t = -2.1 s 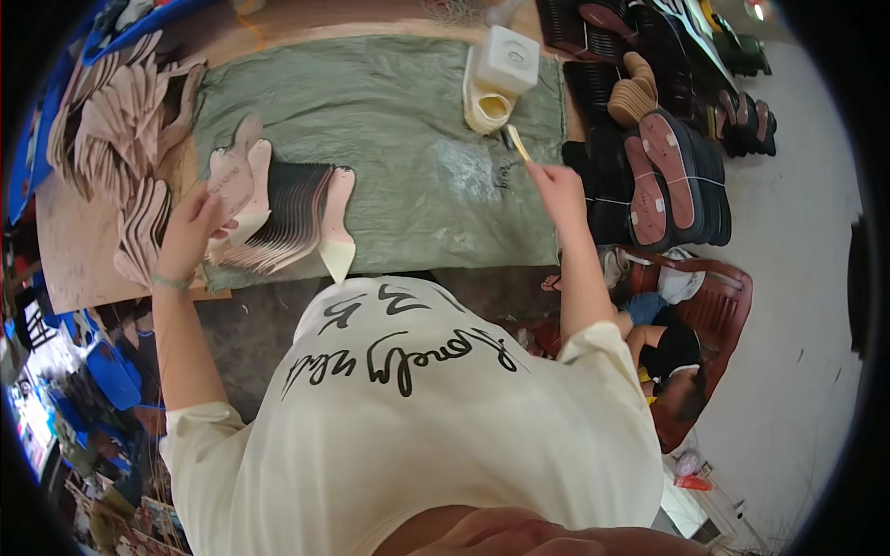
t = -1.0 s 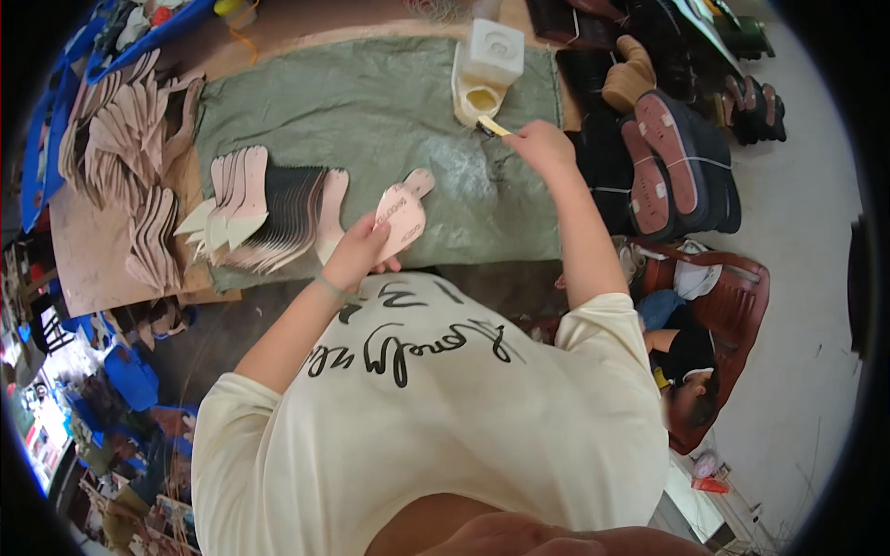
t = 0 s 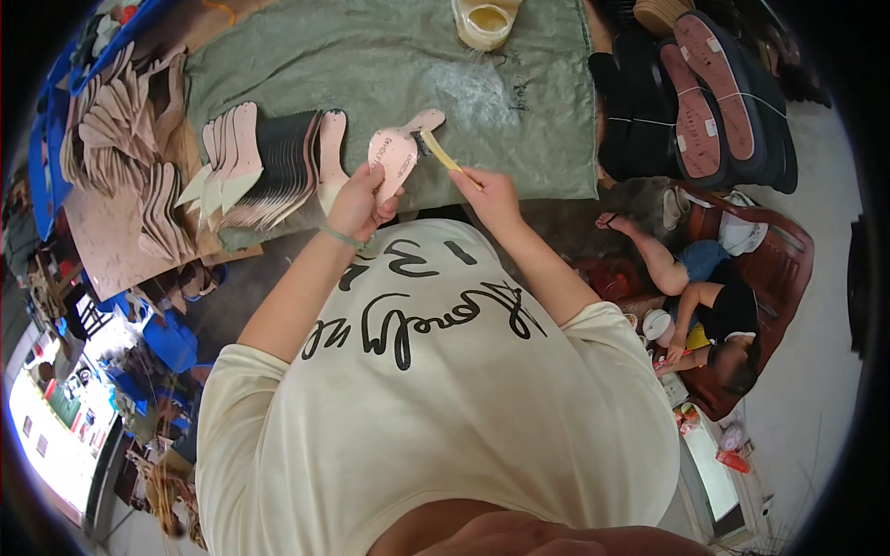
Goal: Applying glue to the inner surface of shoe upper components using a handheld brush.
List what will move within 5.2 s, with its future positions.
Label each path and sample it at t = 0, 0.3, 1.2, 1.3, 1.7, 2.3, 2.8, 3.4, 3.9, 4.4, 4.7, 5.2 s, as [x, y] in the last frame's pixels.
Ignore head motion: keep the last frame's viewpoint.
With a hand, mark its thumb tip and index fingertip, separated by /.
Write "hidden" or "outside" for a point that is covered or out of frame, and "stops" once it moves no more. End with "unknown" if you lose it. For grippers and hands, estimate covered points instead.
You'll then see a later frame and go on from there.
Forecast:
yellow-handled glue brush: [445, 157] [455, 150] [428, 147] [425, 158] [447, 130] [499, 28] [501, 30] [468, 152] [446, 185] [449, 180] [475, 148] [458, 118]
pink insole with cream pointed toe: [398, 153] [396, 151] [399, 159] [399, 160] [399, 160] [387, 155] [384, 148] [414, 156] [419, 155] [423, 153] stops
left hand: [381, 166]/[393, 166] [375, 166]/[386, 166] [377, 176]/[379, 179] [379, 176]/[380, 183] [382, 175]/[380, 188] [391, 188]/[356, 174] [376, 183]/[351, 165] [382, 178]/[383, 191] [387, 179]/[385, 188] [391, 187]/[392, 192] [395, 188]/[394, 192] [393, 185]/[387, 192]
right hand: [455, 176]/[457, 176] [460, 166]/[464, 173] [440, 165]/[447, 163] [438, 175]/[446, 171] [457, 148]/[468, 150] [510, 31]/[529, 33] [513, 38]/[529, 37] [482, 167]/[486, 168] [462, 198]/[466, 193] [460, 196]/[463, 193] [483, 161]/[490, 167] [471, 128]/[484, 133]

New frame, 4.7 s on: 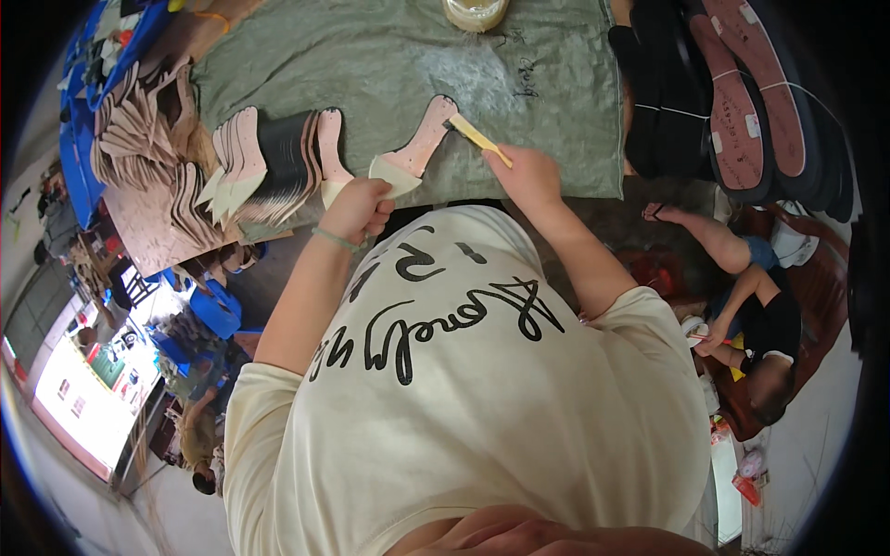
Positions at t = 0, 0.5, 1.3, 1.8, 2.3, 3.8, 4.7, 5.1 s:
yellow-handled glue brush: [478, 139] [460, 107] [415, 156] [546, 51] [528, 60] [505, 8] [522, 43] [469, 181]
pink insole with cream pointed toe: [416, 150] [420, 153] [430, 146] [173, 228] [177, 215] [180, 203] stops
pink insole with cream pointed toe and thin strap: [248, 156] [248, 156] [248, 156] [248, 156] [248, 156] [342, 147] [399, 147] [411, 139]
left hand: [388, 187]/[387, 192] [386, 185]/[378, 193] [402, 195]/[402, 199] [178, 250]/[176, 241] [188, 214]/[170, 213] [347, 189]/[334, 153] [380, 185]/[391, 142] [395, 172]/[406, 140]
right hand: [486, 154]/[497, 159] [473, 118]/[490, 122] [431, 174]/[441, 171] [554, 98]/[555, 98] [528, 114]/[528, 112] [514, 16]/[547, 25] [535, 68]/[557, 81] [477, 199]/[485, 190]

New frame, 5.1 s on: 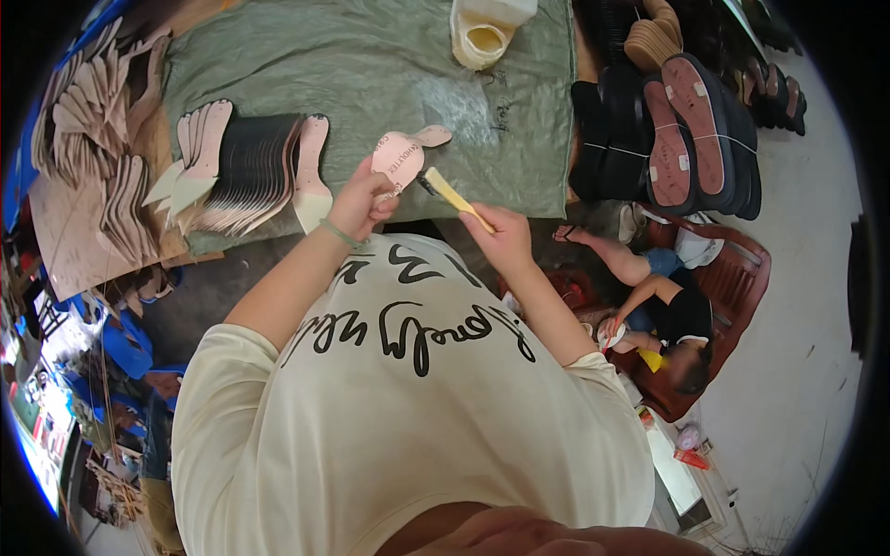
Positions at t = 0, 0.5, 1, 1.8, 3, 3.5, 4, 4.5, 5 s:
yellow-handled glue brush: [456, 199] [444, 173] [467, 157] [428, 166] [498, 45] [495, 46] [503, 56] [507, 75] [482, 121]
pink insole with cream pointed toe and thin strap: [402, 156] [398, 158] [394, 160] [402, 167] [378, 142] [388, 150] [394, 152] [398, 156] [402, 152]
left hand: [390, 184]/[397, 156] [382, 189]/[391, 160] [371, 168]/[383, 175] [387, 179]/[377, 193] [371, 203]/[349, 155] [354, 170]/[349, 191] [367, 189]/[375, 198] [373, 194]/[382, 203] [373, 186]/[386, 199]
right hand: [465, 215]/[469, 208] [453, 191]/[456, 189] [472, 169]/[475, 174] [437, 183]/[447, 189] [509, 50]/[528, 63] [508, 55]/[531, 63] [512, 70]/[528, 81] [518, 90]/[528, 106] [498, 143]/[496, 146]

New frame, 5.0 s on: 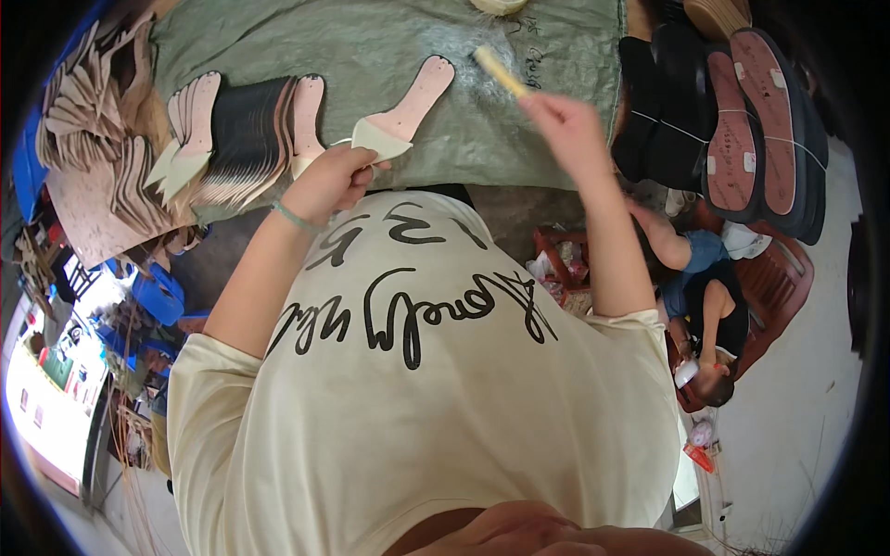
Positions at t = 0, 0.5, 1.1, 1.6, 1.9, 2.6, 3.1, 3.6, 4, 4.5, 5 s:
yellow-handled glue brush: [505, 76] [441, 159] [480, 131] [470, 122] [490, 112] [482, 86] [438, 93] [400, 128] [539, 59] [526, 48] [527, 71]
pink insole with cream pointed toe and thin strap: [405, 114] [407, 114] [405, 113] [408, 112] [409, 107] [408, 109] [408, 110] [413, 115] [300, 126] [122, 203] [120, 192]
left hand: [371, 154]/[387, 167] [372, 154]/[389, 165] [373, 157]/[389, 168] [374, 154]/[392, 166] [373, 152]/[392, 165] [373, 155]/[390, 168] [376, 155]/[390, 169] [384, 162]/[396, 175] [273, 193]/[288, 204] [133, 227]/[133, 228] [140, 200]/[137, 206]
right hand: [523, 105]/[523, 107] [456, 175]/[456, 174] [488, 149]/[497, 150] [480, 140]/[492, 147] [493, 129]/[506, 138] [491, 101]/[505, 115] [453, 112]/[472, 115] [417, 143]/[419, 146] [543, 92]/[538, 88] [533, 89]/[530, 86] [530, 111]/[526, 109]

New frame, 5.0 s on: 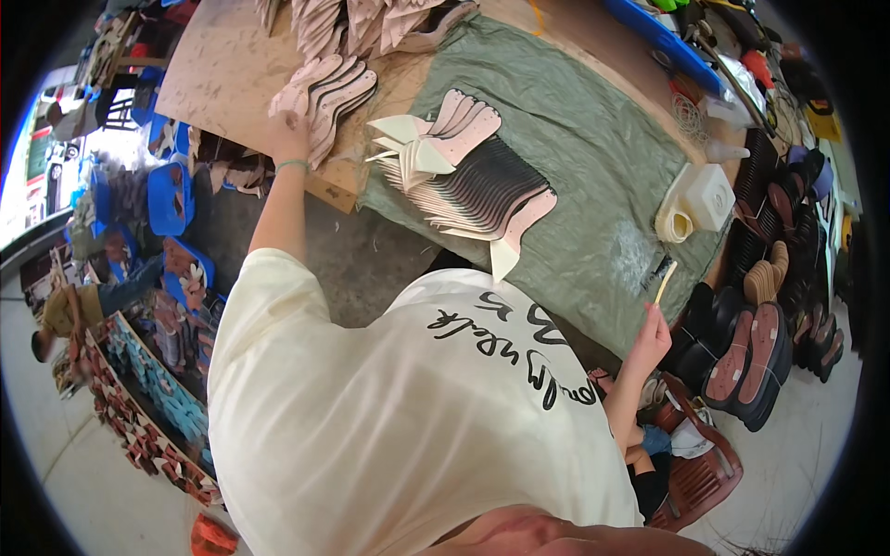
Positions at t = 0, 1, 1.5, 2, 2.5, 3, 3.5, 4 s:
yellow-handled glue brush: [663, 285] [683, 294] [680, 274] [671, 276] [678, 227] [679, 232] [675, 257] [594, 311]
pink insole with cream pointed toe and thin strap: [460, 142] [460, 142] [460, 142] [461, 143] [554, 236] [582, 257] [593, 268] [587, 261]
left hand: [308, 120]/[297, 120] [267, 153]/[260, 158] [415, 139]/[404, 121] [444, 139]/[440, 137] [540, 235]/[534, 233] [561, 264]/[571, 254] [575, 269]/[585, 260] [568, 265]/[579, 257]
right hand: [655, 308]/[647, 303] [673, 314]/[663, 307] [670, 298]/[662, 291] [669, 296]/[666, 304] [684, 240]/[687, 248] [682, 245]/[688, 251] [674, 273]/[673, 284] [596, 327]/[600, 321]

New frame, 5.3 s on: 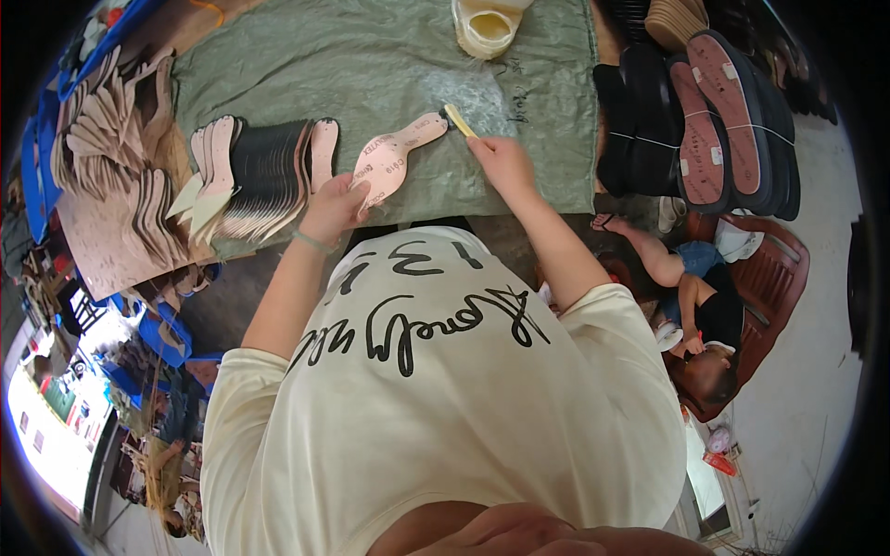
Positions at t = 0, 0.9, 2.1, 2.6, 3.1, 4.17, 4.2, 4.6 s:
yellow-handled glue brush: [463, 126] [436, 150] [511, 43] [456, 163] [443, 180] [472, 125] [471, 123] [435, 145]
pink insole with cream pointed toe and thin strap: [391, 157] [402, 165] [380, 138] [400, 151] [410, 152] stops
left hand: [369, 182]/[374, 188] [378, 186]/[376, 187] [365, 175]/[354, 165] [374, 175]/[383, 189] [375, 175]/[381, 193] [385, 185]/[390, 198] stops
right hand: [471, 138]/[478, 148] [448, 170]/[460, 167] [522, 58]/[542, 65] [476, 179]/[478, 175] [454, 195]/[459, 190] [478, 138]/[490, 148] [476, 135]/[489, 145] [447, 160]/[461, 164]

